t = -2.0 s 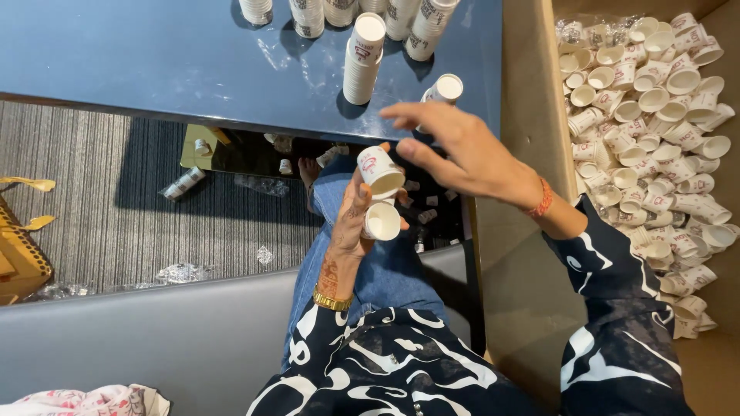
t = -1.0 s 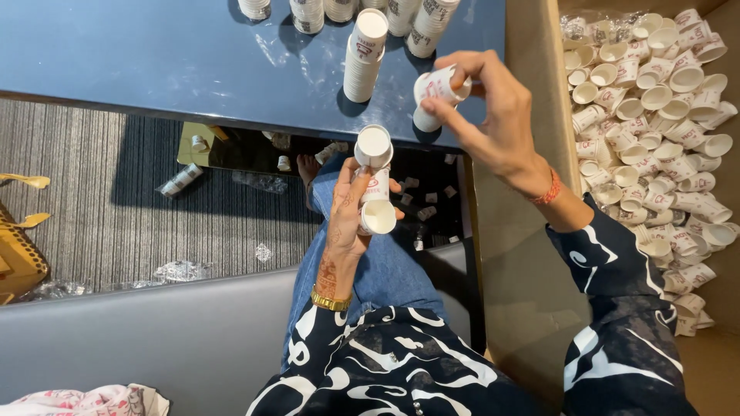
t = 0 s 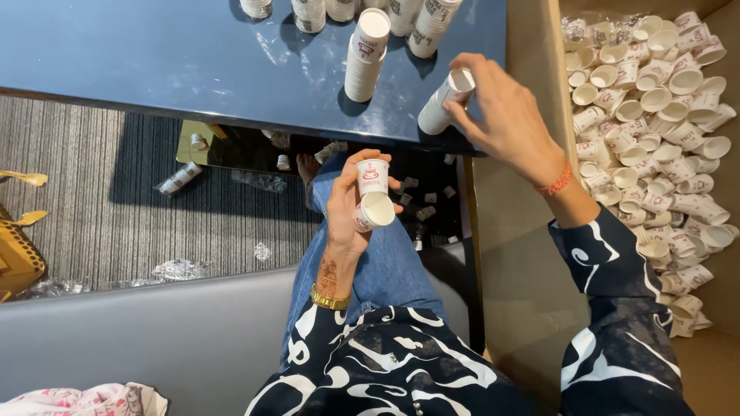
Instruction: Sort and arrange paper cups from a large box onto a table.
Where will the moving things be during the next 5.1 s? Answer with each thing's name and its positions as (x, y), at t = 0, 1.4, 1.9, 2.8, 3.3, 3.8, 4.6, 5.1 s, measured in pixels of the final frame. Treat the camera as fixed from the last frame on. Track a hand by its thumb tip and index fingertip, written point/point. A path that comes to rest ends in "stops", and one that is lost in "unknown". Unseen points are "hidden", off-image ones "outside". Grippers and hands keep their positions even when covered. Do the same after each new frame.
bunch of white paper cups: (373, 194) (365, 191) (370, 189) (368, 152) (369, 156) (464, 65) stops
white printed paper cup: (372, 176) (461, 88) (445, 91) (446, 74) hidden hidden hidden hidden
left hand: (354, 167)/(376, 153) (352, 161)/(366, 164) (350, 159)/(371, 163) (350, 163)/(367, 149) (343, 163)/(361, 151) (355, 161)/(377, 157) (363, 157)/(372, 153) (391, 184)/(387, 164)
right hand: (448, 97)/(461, 57) (449, 101)/(450, 63) (423, 114)/(432, 86) (411, 148)/(407, 117) (430, 91)/(436, 34) (450, 97)/(470, 58) (493, 87)/(515, 31) (706, 257)/(732, 227)

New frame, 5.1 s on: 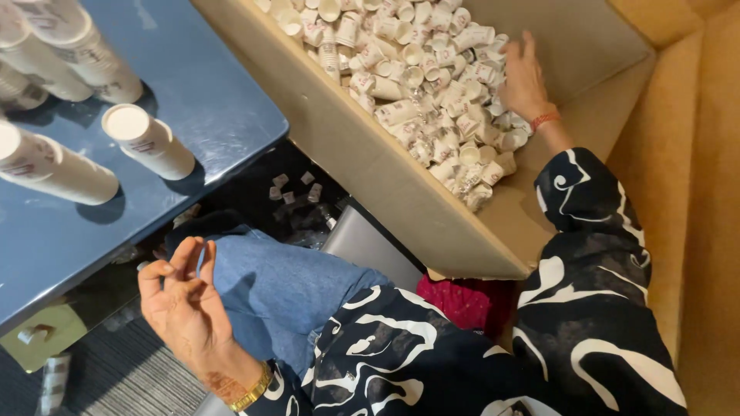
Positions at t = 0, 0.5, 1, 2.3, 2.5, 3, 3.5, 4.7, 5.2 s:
bunch of nested paper cups: hidden hidden hidden (481, 68) (479, 54) (392, 1) (194, 288) (144, 308) (130, 317)
white printed paper cup: hidden hidden hidden hidden hidden hidden hidden (103, 293) (36, 197)
left hand: (196, 278)/(170, 268) (152, 309)/(147, 316) (92, 347)/(104, 353) (85, 343)/(74, 351) (92, 338)/(84, 347) (158, 319)/(156, 307) (182, 329)/(166, 258) (129, 325)/(115, 287) (120, 333)/(97, 297)
right hand: (505, 87)/(501, 51) (510, 128)/(534, 91) (471, 89)/(511, 72) (480, 53)/(477, 57) (494, 36)/(484, 37) outside (237, 327)/(231, 308) (194, 266)/(138, 230) (97, 180)/(48, 141)

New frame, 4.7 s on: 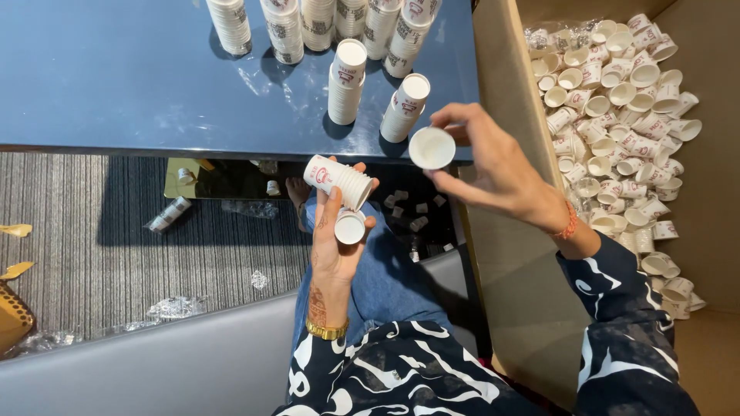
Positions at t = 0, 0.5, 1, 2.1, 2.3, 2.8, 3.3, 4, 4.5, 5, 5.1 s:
bunch of nested paper cups: (340, 187) (332, 185) (336, 184) (329, 189) (334, 189) (362, 196) (385, 213) (376, 201) stops
white printed paper cup: (431, 148) (417, 72) (410, 82) (385, 78) stops
white printed paper cup: hidden hidden hidden hidden hidden hidden hidden hidden (430, 99) (427, 119) (426, 123)
left hand: (331, 190)/(331, 161) (327, 189)/(320, 158) (334, 187)/(327, 158) (326, 192)/(320, 164) (330, 193)/(326, 164) (352, 199)/(363, 171) (384, 223)/(389, 191) (375, 206)/(379, 182) (374, 202)/(378, 186) stops
right hand: (431, 180)/(430, 131) (411, 87)/(412, 48) (397, 104)/(399, 62) (451, 102)/(430, 45) (453, 101)/(419, 61) (398, 162)/(374, 115) (405, 148)/(401, 112) (391, 160)/(385, 133) (415, 104)/(423, 81) (394, 150)/(398, 124) (389, 180)/(383, 151)

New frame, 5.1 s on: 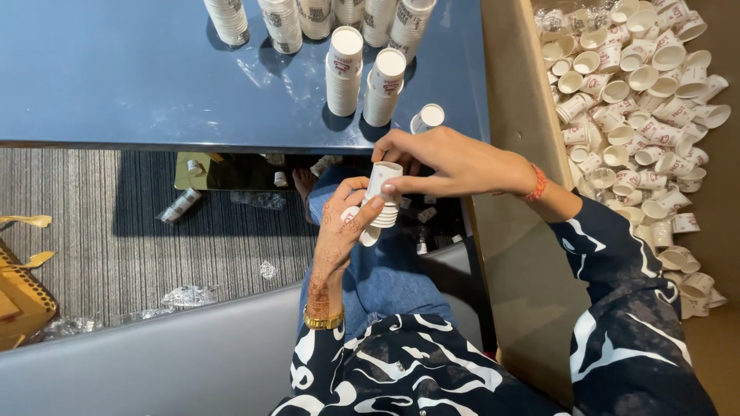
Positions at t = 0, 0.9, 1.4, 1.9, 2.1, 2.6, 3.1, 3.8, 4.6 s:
bunch of nested paper cups: (380, 199) (377, 203) (374, 197) (378, 203) (375, 207) (378, 194) (365, 191) (328, 191) (332, 181)
white printed paper cup: hidden (383, 183) (433, 115) (436, 117) (436, 117) hidden hidden hidden hidden
white printed paper cup: hidden hidden hidden (385, 188) (395, 173) (433, 108) hidden hidden hidden
left hand: (379, 201)/(381, 187) (374, 195)/(373, 176) (371, 192)/(366, 179) (373, 194)/(373, 182) (377, 196)/(370, 178) (373, 189)/(370, 175) (359, 184)/(360, 175) (317, 179)/(328, 178) (318, 164)/(333, 159)
right hand: (393, 178)/(387, 148) (387, 177)/(383, 158) (429, 114)/(427, 93) (393, 188)/(380, 164) (407, 178)/(388, 156) (429, 120)/(422, 91) (418, 151)/(431, 96) (433, 126)/(439, 113) (417, 86)/(427, 47)

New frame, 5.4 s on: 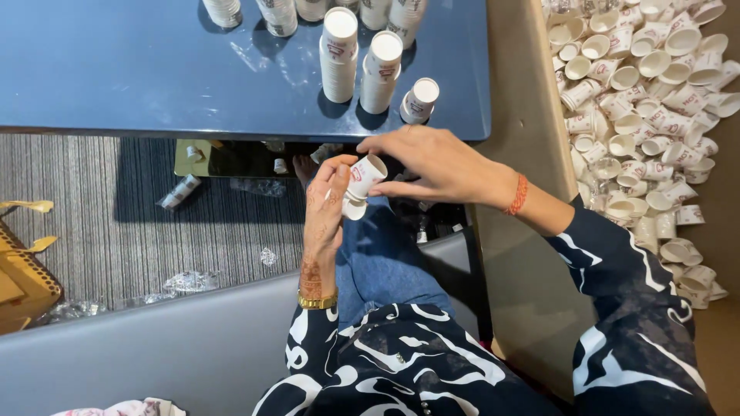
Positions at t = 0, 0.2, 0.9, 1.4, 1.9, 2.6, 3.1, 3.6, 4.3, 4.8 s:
bunch of nested paper cups: (360, 191) (358, 198) (353, 187) (353, 207) (354, 191) (450, 69) (433, 95) stops
white printed paper cup: (367, 174) (376, 162) (415, 102) hidden hidden hidden hidden hidden hidden hidden
white printed paper cup: hidden hidden (355, 175) (428, 98) (405, 100) hidden hidden hidden hidden hidden
left hand: (341, 166)/(355, 160) (345, 174)/(352, 160) (340, 170)/(348, 158) (339, 170)/(352, 162) (323, 162)/(345, 162) (328, 164)/(353, 160) (320, 164)/(342, 160) (299, 160)/(316, 158) (297, 156)/(313, 155) (281, 155)/(297, 155)
right hand: (376, 187)/(370, 142) (388, 178)/(380, 138) (399, 136)/(400, 87) (418, 123)/(417, 95) (389, 133)/(390, 85) (443, 86)/(453, 55) (547, 50)/(575, 15) (576, 152)/(614, 141) (541, 152)/(565, 118) (549, 150)/(563, 129)

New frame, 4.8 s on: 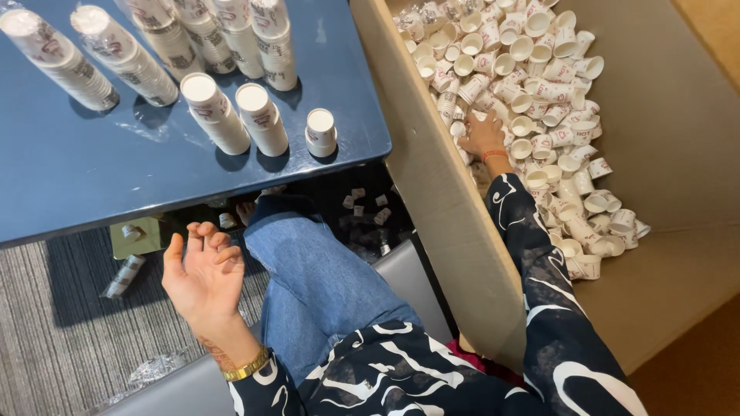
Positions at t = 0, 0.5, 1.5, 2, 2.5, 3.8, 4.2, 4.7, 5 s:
handful of white paper cups: hidden hidden (523, 79) (385, 113) (259, 254) (273, 263) (281, 263) (274, 258) (275, 256)
white printed paper cup: hidden hidden hidden hidden hidden (295, 219) (295, 219) (295, 143) (299, 136)
left hand: (172, 237)/(189, 231) (164, 241)/(182, 235) (146, 253)/(165, 245) (221, 242)/(252, 219) (212, 270)/(245, 213) (251, 253)/(254, 212) (266, 252)/(273, 213) (252, 252)/(255, 213) (254, 249)/(255, 211)
right hand: (460, 142)/(466, 120) (462, 130)/(463, 123) (516, 86)/(531, 60) (380, 125)/(386, 76) (267, 284)/(229, 254) (297, 240)/(282, 198) (298, 244)/(292, 202) (291, 168)/(286, 127) (304, 155)/(285, 103)

